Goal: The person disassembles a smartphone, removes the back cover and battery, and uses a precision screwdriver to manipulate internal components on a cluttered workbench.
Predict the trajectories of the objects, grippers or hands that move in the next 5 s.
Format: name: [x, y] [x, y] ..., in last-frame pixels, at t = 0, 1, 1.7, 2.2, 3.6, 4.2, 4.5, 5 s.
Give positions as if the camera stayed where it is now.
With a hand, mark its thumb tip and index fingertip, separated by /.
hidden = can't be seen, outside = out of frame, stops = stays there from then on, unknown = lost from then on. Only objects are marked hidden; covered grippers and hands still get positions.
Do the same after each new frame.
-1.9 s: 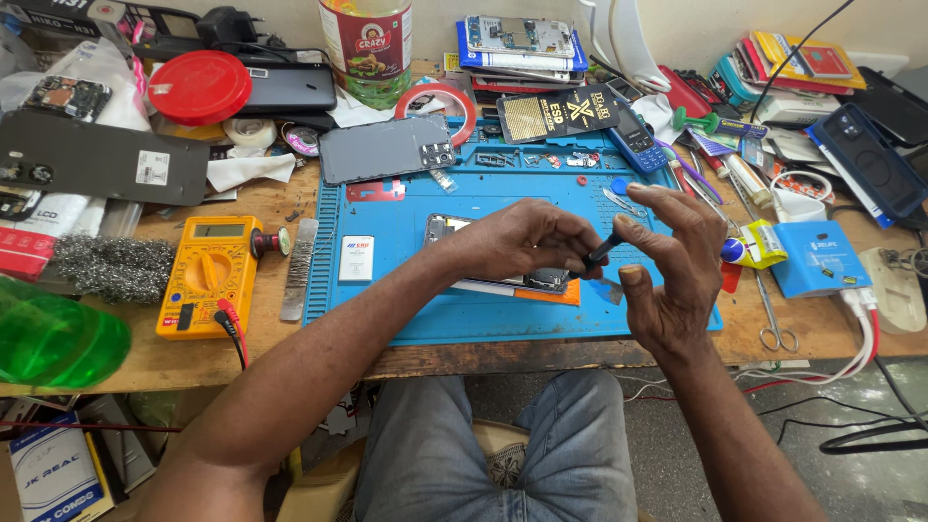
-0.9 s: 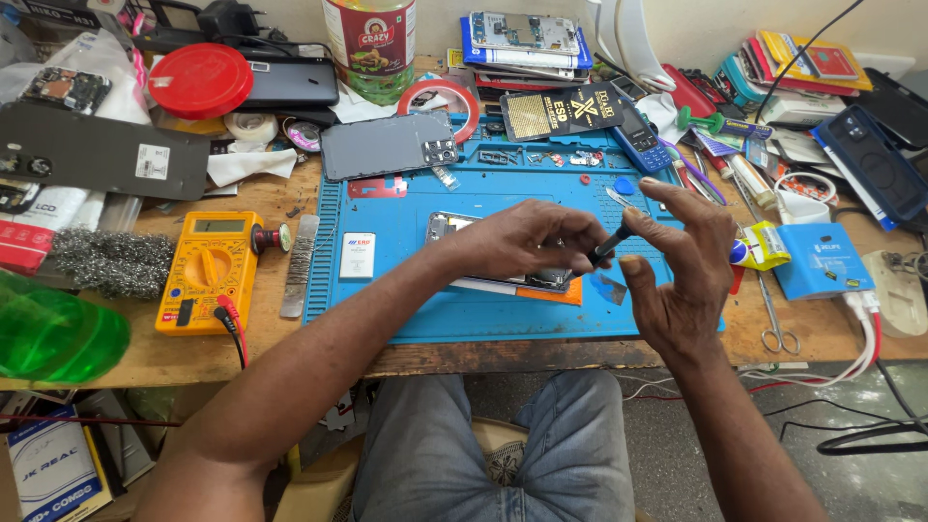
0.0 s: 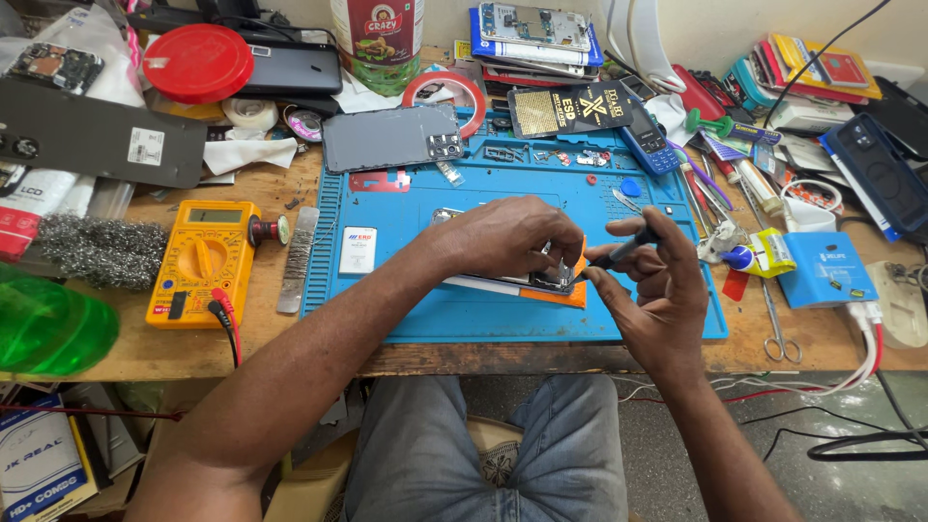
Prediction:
black precision screwdriver: [621, 252] [618, 250] [615, 254] [609, 253] [677, 258] [670, 255] [664, 254] [660, 253]
left hand: [550, 266]/[566, 262] [547, 279]/[557, 274] [545, 278]/[553, 271] [550, 280]/[561, 273] [554, 283]/[561, 273] [544, 288]/[546, 273] [547, 289]/[548, 276] [533, 273]/[537, 271]
right hand: [594, 276]/[651, 207] [598, 272]/[652, 202] [590, 277]/[633, 211] [595, 272]/[630, 206] [653, 265]/[758, 231] [642, 262]/[744, 215] [638, 263]/[737, 220] [632, 262]/[731, 212]

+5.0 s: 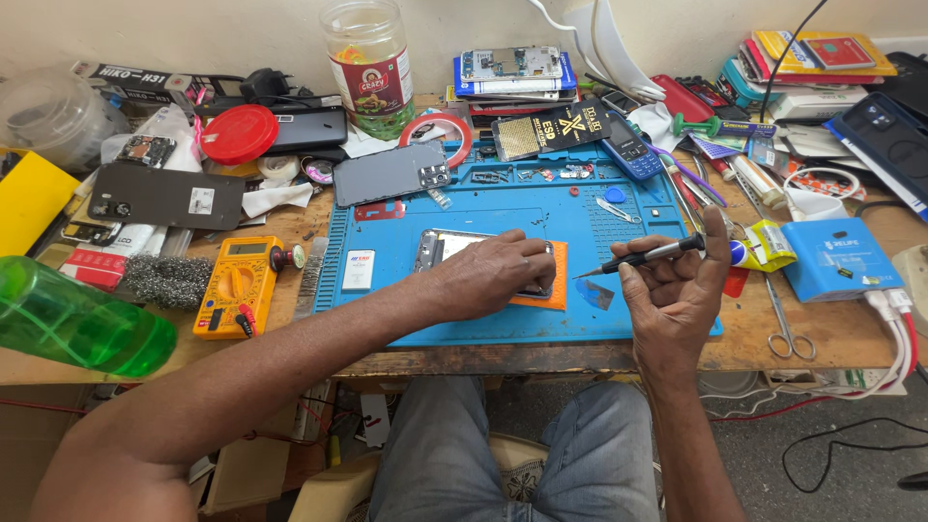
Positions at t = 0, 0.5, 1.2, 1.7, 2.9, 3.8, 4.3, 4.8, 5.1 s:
black precision screwdriver: [648, 257] [643, 259] [645, 257] [640, 257] [618, 255] [597, 231] [581, 229] [573, 218] [579, 220]
left hand: [530, 286]/[534, 284] [537, 291]/[549, 282] [538, 291]/[533, 287] [525, 219]/[539, 212] [519, 327]/[534, 242] [519, 324]/[528, 249] [518, 323]/[527, 250] [571, 233]/[590, 189] [588, 254]/[588, 231]
right hand: [623, 268]/[711, 210] [622, 269]/[711, 215] [622, 268]/[710, 209] [617, 270]/[700, 205] [602, 266]/[657, 214] [586, 244]/[623, 187] [571, 245]/[591, 190] [570, 228]/[578, 180] [572, 226]/[590, 181]

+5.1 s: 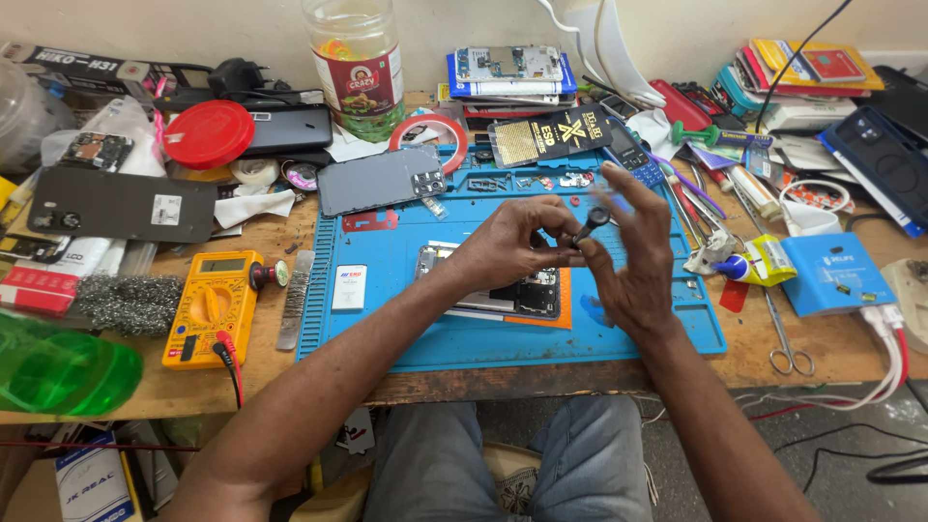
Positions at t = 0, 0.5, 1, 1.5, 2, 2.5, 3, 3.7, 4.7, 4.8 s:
black precision screwdriver: [583, 233] [583, 231] [581, 225] [583, 230] [584, 230] [608, 226] [629, 214] [591, 227] [576, 229] [580, 222]
left hand: [588, 267]/[588, 242] [584, 248]/[594, 207] [577, 256]/[579, 197] [577, 256]/[598, 196] [576, 271]/[584, 208] [551, 269]/[558, 259] [545, 233]/[554, 231] [535, 304]/[535, 263] [553, 271]/[558, 232] [567, 257]/[582, 200]
right hand: [576, 240]/[595, 193] [572, 236]/[592, 191] [572, 236]/[588, 188] [575, 241]/[600, 187] [570, 248]/[603, 182] [595, 240]/[654, 166] [609, 224]/[685, 167] [578, 240]/[613, 182] [564, 242]/[588, 181] [566, 239]/[591, 178]

